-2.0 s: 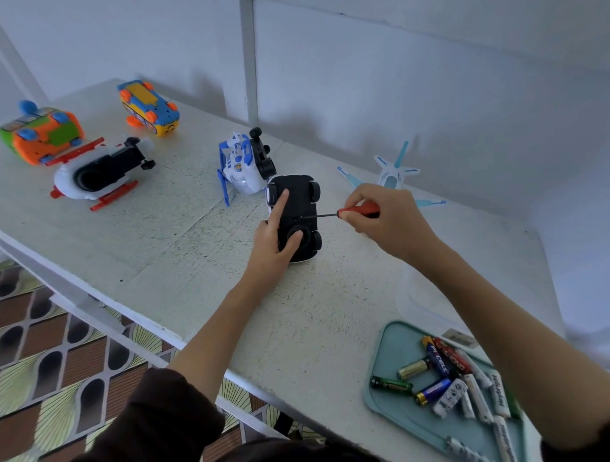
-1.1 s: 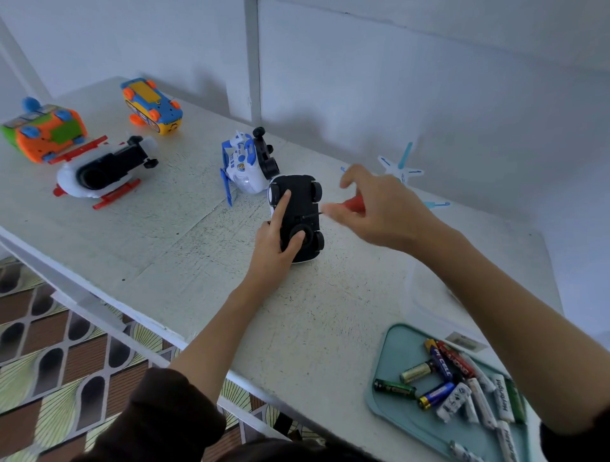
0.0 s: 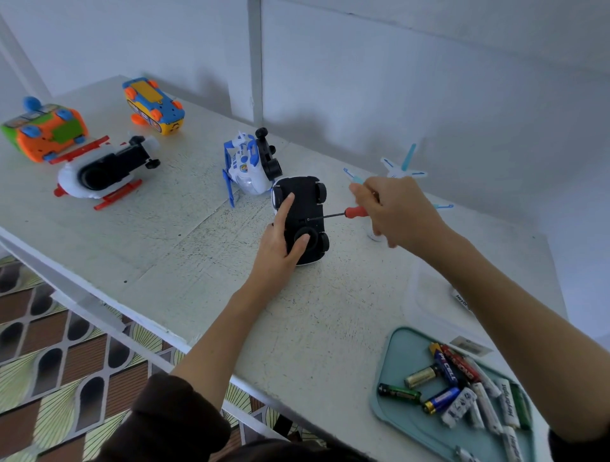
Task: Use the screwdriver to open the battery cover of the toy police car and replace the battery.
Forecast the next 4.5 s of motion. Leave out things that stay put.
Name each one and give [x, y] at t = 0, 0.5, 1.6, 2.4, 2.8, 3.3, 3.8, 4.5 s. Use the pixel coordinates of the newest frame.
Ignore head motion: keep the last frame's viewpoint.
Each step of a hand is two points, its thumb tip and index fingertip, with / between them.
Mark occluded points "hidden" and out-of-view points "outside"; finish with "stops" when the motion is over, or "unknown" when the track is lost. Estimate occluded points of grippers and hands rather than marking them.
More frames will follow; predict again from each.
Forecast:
toy police car with black underside: [301, 219] [301, 219] [299, 219] [300, 219] [300, 219] [294, 214] stops
red-handled screwdriver: [351, 212] [344, 211] [348, 218] [346, 232] [340, 244] [335, 240] [335, 236] [344, 230]
black battery cover: [304, 198] [302, 198] [299, 197] [299, 199] [300, 199] [293, 193] stops
left hand: [308, 231]/[294, 190] [302, 234]/[284, 217] [301, 233]/[281, 209] [304, 232]/[286, 208] [303, 229]/[285, 205] [290, 222]/[273, 202] [288, 217]/[273, 198] [289, 217]/[275, 197]
right hand: [349, 186]/[357, 196] [345, 206]/[343, 195] [351, 221]/[344, 202] [342, 227]/[338, 226] [338, 243]/[344, 248] [333, 240]/[337, 247] [335, 237]/[337, 242] [340, 228]/[342, 226]

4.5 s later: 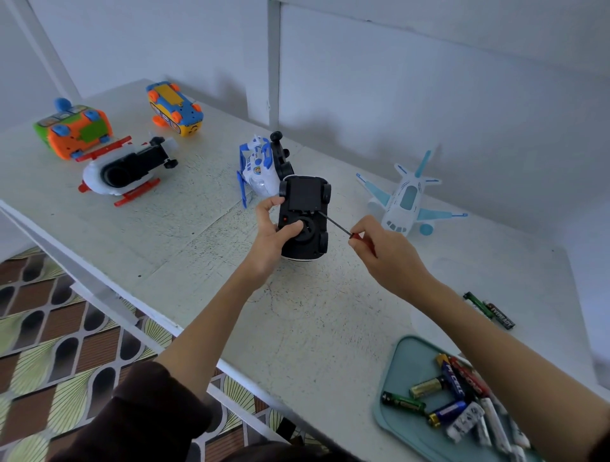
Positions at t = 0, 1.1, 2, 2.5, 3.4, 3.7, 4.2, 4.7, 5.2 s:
toy police car with black underside: [305, 217] [292, 216] [369, 210] [426, 209] [501, 239] [502, 246] [509, 256] [517, 247] [516, 246]
red-handled screwdriver: [354, 235] [352, 279] [439, 238] [472, 251] [591, 281] [591, 288] [608, 303] outside outside
black battery cover: [306, 196] [324, 261] [314, 290] stops
white battery with black print: hidden [306, 202] [391, 199] [448, 193] [527, 242] [529, 250] [533, 267] hidden hidden
white battery with black print: hidden [297, 198] [383, 192] [438, 187] [524, 232] [526, 241] [533, 257] [545, 244] [541, 243]
white battery with black print: hidden [289, 194] [375, 186] [429, 181] [522, 222] [525, 231] [532, 249] [545, 234] [542, 234]
left hand: [300, 220]/[286, 200] [284, 222]/[278, 195] [358, 220]/[362, 185] [415, 219]/[419, 182] [488, 250]/[517, 219] [485, 254]/[514, 226] [493, 261]/[522, 239] [498, 253]/[531, 227] [499, 254]/[526, 228]
right hand: [350, 233]/[352, 232] [345, 277]/[323, 258] [438, 241]/[432, 243] [474, 252]/[465, 247] [598, 279]/[586, 267] [603, 284]/[583, 276] [609, 303]/[593, 305] outside/[606, 297] outside/[591, 293]

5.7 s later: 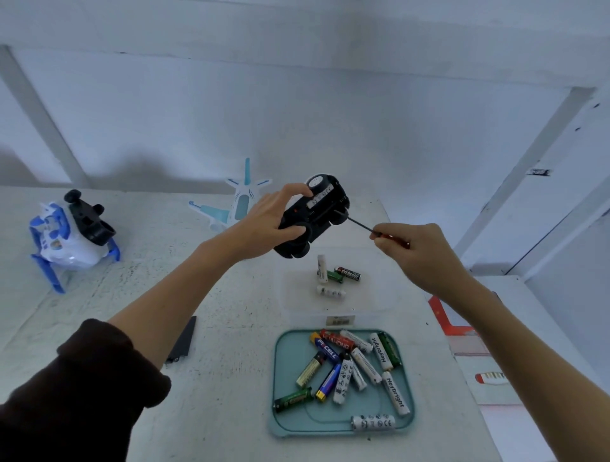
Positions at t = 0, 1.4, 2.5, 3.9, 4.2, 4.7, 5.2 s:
toy police car with black underside: [312, 215] [314, 208] [315, 218] [154, 242] [194, 235] [234, 241] [214, 241]
red-handled screwdriver: [377, 233] [366, 203] [391, 245] [229, 336] stops
white battery with black print: [320, 196] [318, 187] [328, 283] hidden hidden hidden hidden
pale gold battery: [310, 371] [310, 371] [310, 371] [310, 371] [310, 371] [301, 373] [237, 237]
left hand: [303, 229]/[315, 198] [305, 219]/[310, 187] [306, 228]/[318, 201] [152, 255]/[130, 222] [191, 246]/[171, 215] [228, 252]/[215, 223] [212, 252]/[193, 222]
right hand: [378, 236]/[370, 239] [367, 205]/[360, 201] [393, 247]/[386, 244] [235, 326]/[223, 329] [258, 342]/[255, 340] [303, 371]/[294, 370] [233, 236]/[241, 230]

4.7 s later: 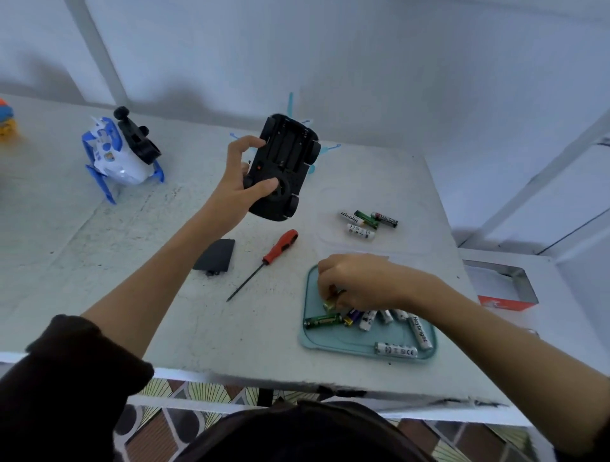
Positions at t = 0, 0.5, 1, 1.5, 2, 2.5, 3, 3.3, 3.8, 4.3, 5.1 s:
toy police car with black underside: [281, 167] [262, 163] [255, 161] [261, 153] [264, 153] [273, 160] [280, 171] [275, 173] [270, 171] [271, 165] [277, 171]
pale gold battery: [331, 302] [286, 161] [266, 149] [273, 126] [276, 124] [285, 133] [291, 147] [286, 149] [284, 140] [281, 131] [289, 143]
green battery: [323, 321] [323, 321] [323, 321] [323, 321] [323, 321] [323, 321] [323, 321] [315, 308] [273, 138] [273, 137] [277, 143]
left hand: [274, 178]/[265, 144] [259, 175]/[244, 140] [253, 174]/[237, 141] [257, 166]/[238, 132] [258, 165]/[240, 133] [268, 172]/[251, 140] [274, 184]/[258, 156] [269, 184]/[253, 158] [267, 181]/[249, 151] [267, 177]/[247, 148] [274, 183]/[257, 154]
right hand: [333, 299]/[325, 297] [284, 158]/[292, 153] [275, 150]/[271, 149] [275, 145]/[274, 134] [273, 142]/[271, 123] [284, 147]/[282, 115] [318, 329]/[302, 311] [313, 310]/[293, 304] [269, 130]/[274, 115] [270, 141]/[273, 122] [298, 144]/[289, 121]

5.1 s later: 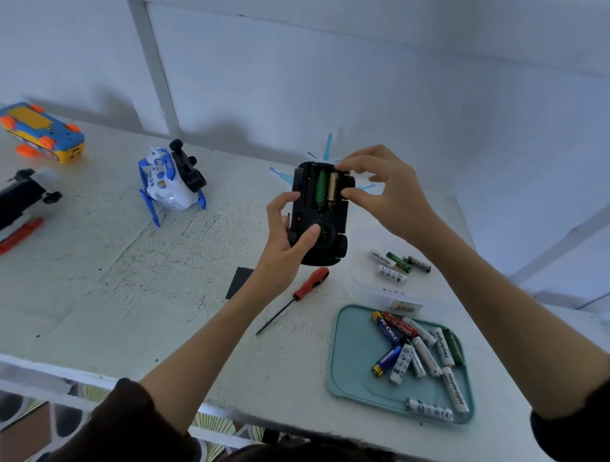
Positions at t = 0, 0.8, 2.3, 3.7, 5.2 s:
toy police car with black underside: [319, 213] [327, 217] [324, 211] [302, 206] [231, 231]
black battery cover: [239, 283] [239, 283] [239, 283] hidden [237, 209]
pale gold battery: [333, 188] [341, 196] hidden [311, 180] [235, 207]
green battery: [321, 188] [331, 197] [330, 177] [300, 181] [224, 209]
blue and yellow battery: [386, 329] [388, 332] [320, 184] [289, 181] [215, 210]
left hand: [315, 225]/[302, 196] [321, 226]/[309, 200] [322, 221]/[310, 191] [297, 217]/[285, 190] [228, 243]/[214, 220]
right hand: [342, 189]/[335, 169] [394, 332]/[359, 310] [321, 199]/[323, 196] [322, 180]/[312, 161] [270, 220]/[261, 204]

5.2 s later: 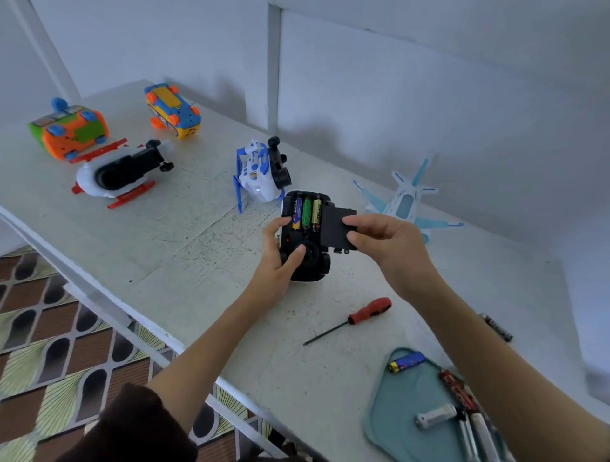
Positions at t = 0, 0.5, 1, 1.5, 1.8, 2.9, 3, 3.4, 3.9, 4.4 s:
red-handled screwdriver: [352, 319] [352, 319] [352, 319] [352, 319] [352, 319] [352, 319] [352, 319] [357, 316] [364, 255] [359, 254]
black battery cover: [337, 228] [313, 215] [314, 214] [313, 216] [312, 216] [312, 218] [311, 218] [313, 221] [303, 215] [302, 216]
right hand: [348, 236]/[344, 218] [324, 230]/[319, 212] [328, 232]/[321, 210] [332, 234]/[322, 209] [334, 230]/[326, 210] [344, 231]/[335, 222] [353, 281]/[339, 272] [362, 308]/[352, 303] [365, 255]/[366, 256] [358, 254]/[362, 255]

